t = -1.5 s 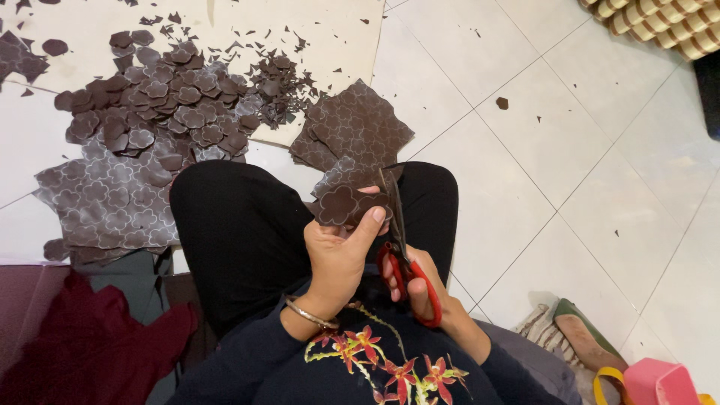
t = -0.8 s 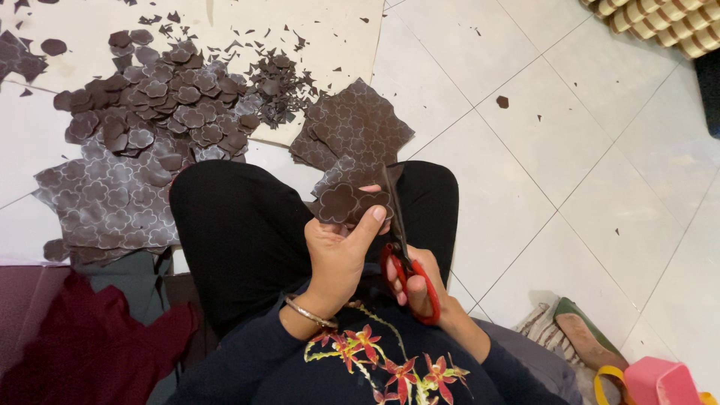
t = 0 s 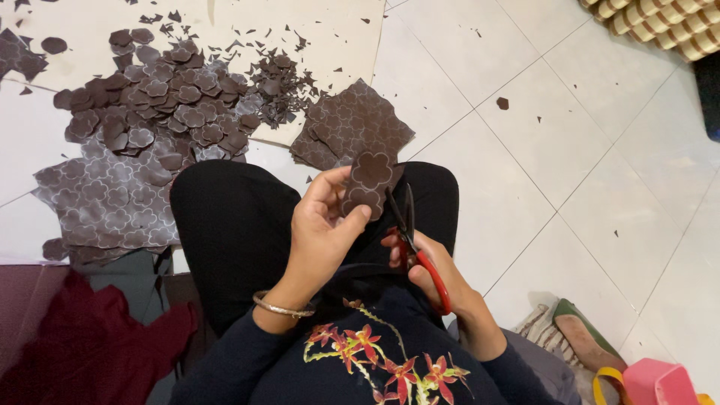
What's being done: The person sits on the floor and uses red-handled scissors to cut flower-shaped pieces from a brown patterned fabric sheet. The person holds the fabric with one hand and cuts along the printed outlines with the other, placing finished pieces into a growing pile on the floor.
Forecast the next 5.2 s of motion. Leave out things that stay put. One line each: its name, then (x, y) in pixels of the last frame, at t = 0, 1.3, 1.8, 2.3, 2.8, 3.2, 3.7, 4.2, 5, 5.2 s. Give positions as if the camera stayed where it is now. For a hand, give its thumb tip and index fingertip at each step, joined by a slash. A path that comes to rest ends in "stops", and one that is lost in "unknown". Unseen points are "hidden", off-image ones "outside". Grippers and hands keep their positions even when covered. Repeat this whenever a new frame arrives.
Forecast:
red-handled scissors: (412, 247) (407, 254) (410, 253) (415, 253) (418, 258) (417, 265) (416, 267) (424, 261) (443, 258) (444, 258)
small brown flower-patterned fabric piece: (367, 186) (374, 202) (372, 203) (362, 191) (369, 190) (369, 193) (369, 195) (358, 185) (372, 189) (375, 189)
left hand: (366, 209)/(357, 170) (369, 218)/(359, 165) (382, 224)/(375, 174) (374, 209)/(366, 172) (378, 204)/(373, 167) (378, 205)/(370, 166) (378, 207)/(370, 169) (362, 195)/(360, 156) (377, 207)/(378, 183) (375, 207)/(378, 189)
right hand: (415, 273)/(388, 242) (425, 283)/(391, 268) (428, 282)/(388, 262) (419, 284)/(405, 265) (426, 296)/(416, 276) (431, 298)/(416, 283) (421, 295)/(419, 290) (437, 286)/(406, 273) (446, 291)/(439, 273) (450, 293)/(442, 274)

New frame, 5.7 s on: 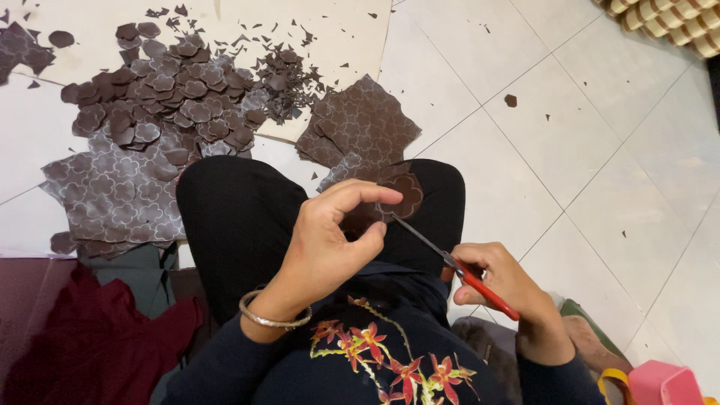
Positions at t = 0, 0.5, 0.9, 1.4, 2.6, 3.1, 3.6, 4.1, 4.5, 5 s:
red-handled scissors: (452, 263) (457, 268) (455, 270) (455, 274) (448, 275) (450, 277) (449, 275) (450, 275) (459, 247) (466, 194)
small brown flower-patterned fabric piece: (385, 205) (388, 210) (390, 210) (390, 213) (391, 205) (393, 209) (391, 206) (391, 208) (384, 179) (411, 202)
left hand: (380, 226)/(394, 198) (381, 230)/(401, 199) (380, 233)/(401, 200) (382, 233)/(405, 201) (384, 225)/(404, 194) (385, 231)/(407, 200) (382, 227)/(405, 196) (381, 228)/(406, 197) (383, 201)/(392, 164) (408, 224)/(417, 191)
right hand: (457, 303)/(453, 278) (474, 304)/(463, 289) (483, 306)/(457, 295) (485, 305)/(457, 301) (478, 297)/(439, 294) (473, 303)/(453, 306) (481, 304)/(443, 295) (477, 299)/(468, 300) (454, 285)/(445, 273) (430, 214)/(425, 192)

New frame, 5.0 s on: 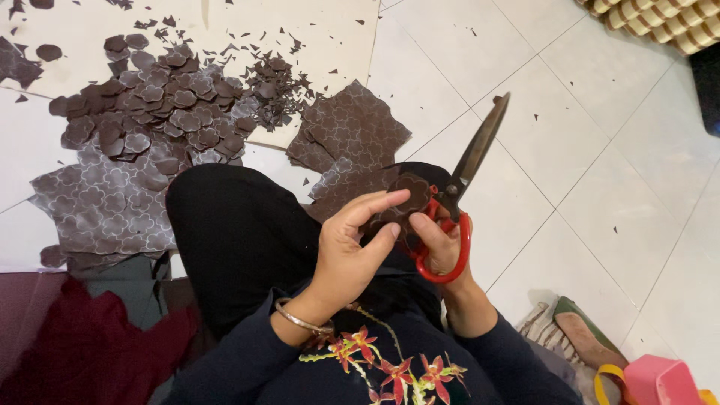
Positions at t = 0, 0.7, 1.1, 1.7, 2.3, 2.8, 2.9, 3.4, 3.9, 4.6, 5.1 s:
red-handled scissors: (452, 197) (454, 204) (455, 213) (425, 247) (407, 269) (409, 271) (409, 271) (415, 257) (429, 263) (417, 256) (415, 259)
small brown flower-patterned fabric piece: (398, 207) (396, 212) (399, 216) (360, 194) (366, 199) (368, 203) (368, 203) (354, 193) (377, 205) (386, 220) (387, 222)
left hand: (395, 229)/(402, 196) (396, 233)/(399, 196) (397, 236)/(401, 203) (366, 208)/(362, 177) (370, 213)/(367, 180) (374, 215)/(370, 181) (373, 215)/(367, 181) (359, 209)/(354, 174) (377, 232)/(343, 156) (382, 238)/(343, 146) (381, 241)/(337, 142)
right hand: (418, 218)/(413, 196) (415, 224)/(409, 219) (419, 229)/(412, 231) (405, 264)/(403, 251) (394, 288)/(398, 282) (402, 293)/(405, 291) (404, 293)/(406, 292) (406, 278)/(399, 274) (424, 287)/(412, 264) (429, 285)/(407, 273) (437, 286)/(416, 281)

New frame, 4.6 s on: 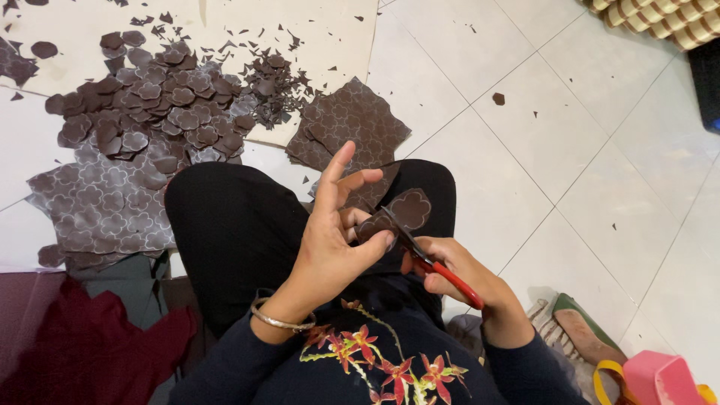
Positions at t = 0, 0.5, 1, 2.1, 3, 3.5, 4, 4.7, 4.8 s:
red-handled scissors: (421, 255) (419, 258) (419, 259) (419, 255) (411, 261) (415, 267) stops
left hand: (386, 237)/(347, 146) (386, 241)/(341, 141) (386, 238)/(341, 139) (386, 230)/(386, 178) (380, 225)/(364, 180) (383, 235)/(368, 185) (387, 242)/(373, 182) (384, 242)/(371, 171) (384, 240)/(372, 171)
right hand: (434, 284)/(411, 273) (442, 285)/(420, 280) (443, 282)/(414, 285) (419, 289)/(400, 274) (419, 290)/(388, 262) (433, 297)/(397, 279) (442, 302)/(407, 292) (442, 300)/(405, 289) (437, 297)/(405, 288)

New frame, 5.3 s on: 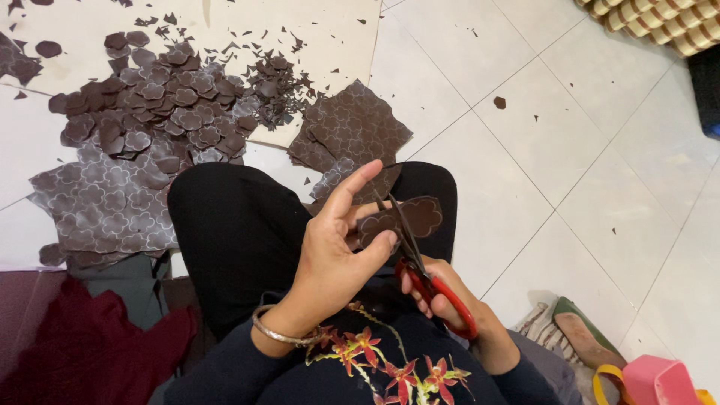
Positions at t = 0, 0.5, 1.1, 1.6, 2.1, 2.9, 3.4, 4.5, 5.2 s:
small brown flower-patterned fabric piece: (394, 223) (394, 219) (390, 226) (391, 222) (388, 221) (379, 219) (376, 219) (384, 214) (380, 211)
left hand: (393, 238)/(376, 164) (393, 236)/(372, 160) (389, 241)/(370, 159) (396, 230)/(379, 163) (394, 225)/(375, 180) (391, 228)/(374, 170) (389, 226)/(373, 170) (396, 227)/(377, 163) (393, 222)/(370, 163)
right hand: (445, 299)/(409, 290) (440, 299)/(402, 288) (446, 294)/(409, 285) (446, 293)/(410, 280) (441, 296)/(408, 278) (446, 300)/(415, 277) (448, 299)/(425, 285) (449, 297)/(411, 283) (446, 296)/(409, 283)

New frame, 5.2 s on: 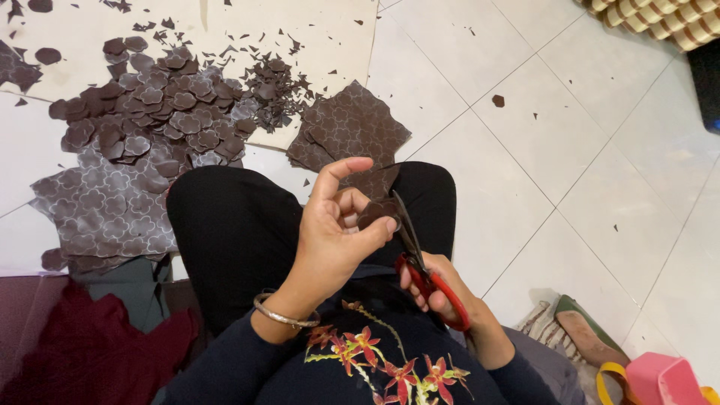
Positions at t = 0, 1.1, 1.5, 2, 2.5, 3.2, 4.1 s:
left hand: (392, 225)/(369, 166) (396, 226)/(375, 183) (394, 225)/(374, 179) (394, 223)/(374, 177) (394, 220)/(371, 174) (387, 220)/(367, 168) (395, 230)/(361, 153)
right hand: (446, 297)/(409, 284) (440, 295)/(405, 286) (446, 292)/(410, 281) (447, 293)/(416, 281) (442, 300)/(402, 279) (455, 292)/(407, 262) (456, 310)/(411, 270)

